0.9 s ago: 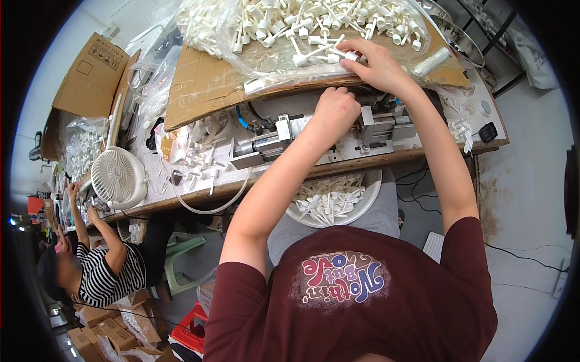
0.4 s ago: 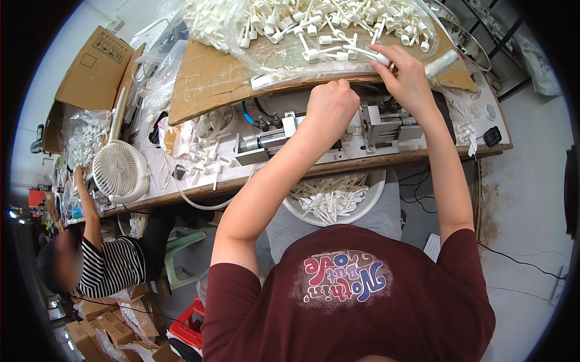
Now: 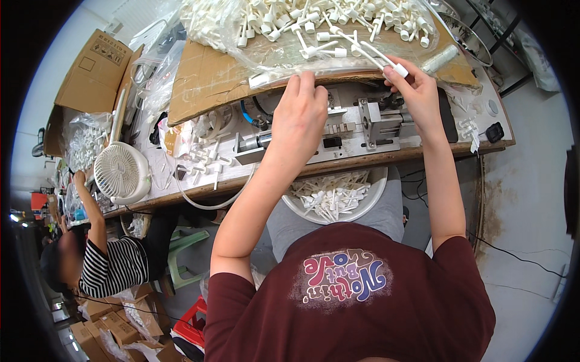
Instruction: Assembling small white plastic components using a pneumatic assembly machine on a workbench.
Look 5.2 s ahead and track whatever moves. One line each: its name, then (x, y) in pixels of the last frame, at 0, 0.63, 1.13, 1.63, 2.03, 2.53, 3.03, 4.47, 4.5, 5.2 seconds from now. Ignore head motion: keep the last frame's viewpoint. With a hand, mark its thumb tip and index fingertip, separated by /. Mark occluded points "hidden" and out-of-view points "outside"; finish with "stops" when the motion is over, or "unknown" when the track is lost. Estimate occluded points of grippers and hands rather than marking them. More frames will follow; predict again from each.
white plastic long-nozzle pump head: (373, 61) (367, 108) (336, 142) (330, 127) (329, 126) hidden hidden (343, 240) (342, 244) (346, 222)
white plastic long-nozzle pump head: (387, 60) (380, 107) (367, 138) (383, 139) (368, 140) (331, 133) (330, 131) hidden hidden hidden
left hand: (319, 111)/(319, 98) (333, 158)/(335, 151) (341, 164)/(339, 150) (335, 158)/(336, 146) (336, 158)/(336, 146) (323, 223)/(324, 213) (315, 210)/(316, 200) (337, 261)/(344, 243) (337, 259)/(343, 241) (345, 246)/(346, 225)
right hand: (385, 70)/(383, 58) (378, 120)/(375, 104) (359, 148)/(359, 124) (367, 155)/(373, 139) (362, 163)/(362, 143) (340, 162)/(336, 151) (337, 156)/(334, 146) (377, 157)/(369, 160) (382, 154)/(373, 157) (358, 182)/(350, 188)

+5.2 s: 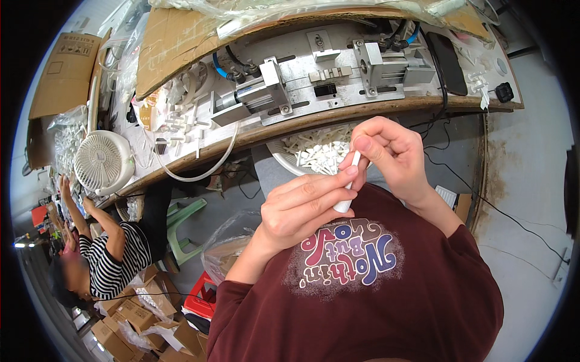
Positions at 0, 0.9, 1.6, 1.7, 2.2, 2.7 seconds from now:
white plastic long-nozzle pump head: (349, 185) (322, 71) (328, 93) (328, 93) hidden hidden
left hand: (348, 213)/(349, 189) (332, 110)/(332, 94) outside outside outside outside
right hand: (362, 136)/(352, 143) (364, 131)/(357, 124) (357, 141)/(352, 134) (353, 145)/(349, 138) (344, 158)/(341, 150) (345, 159)/(340, 150)

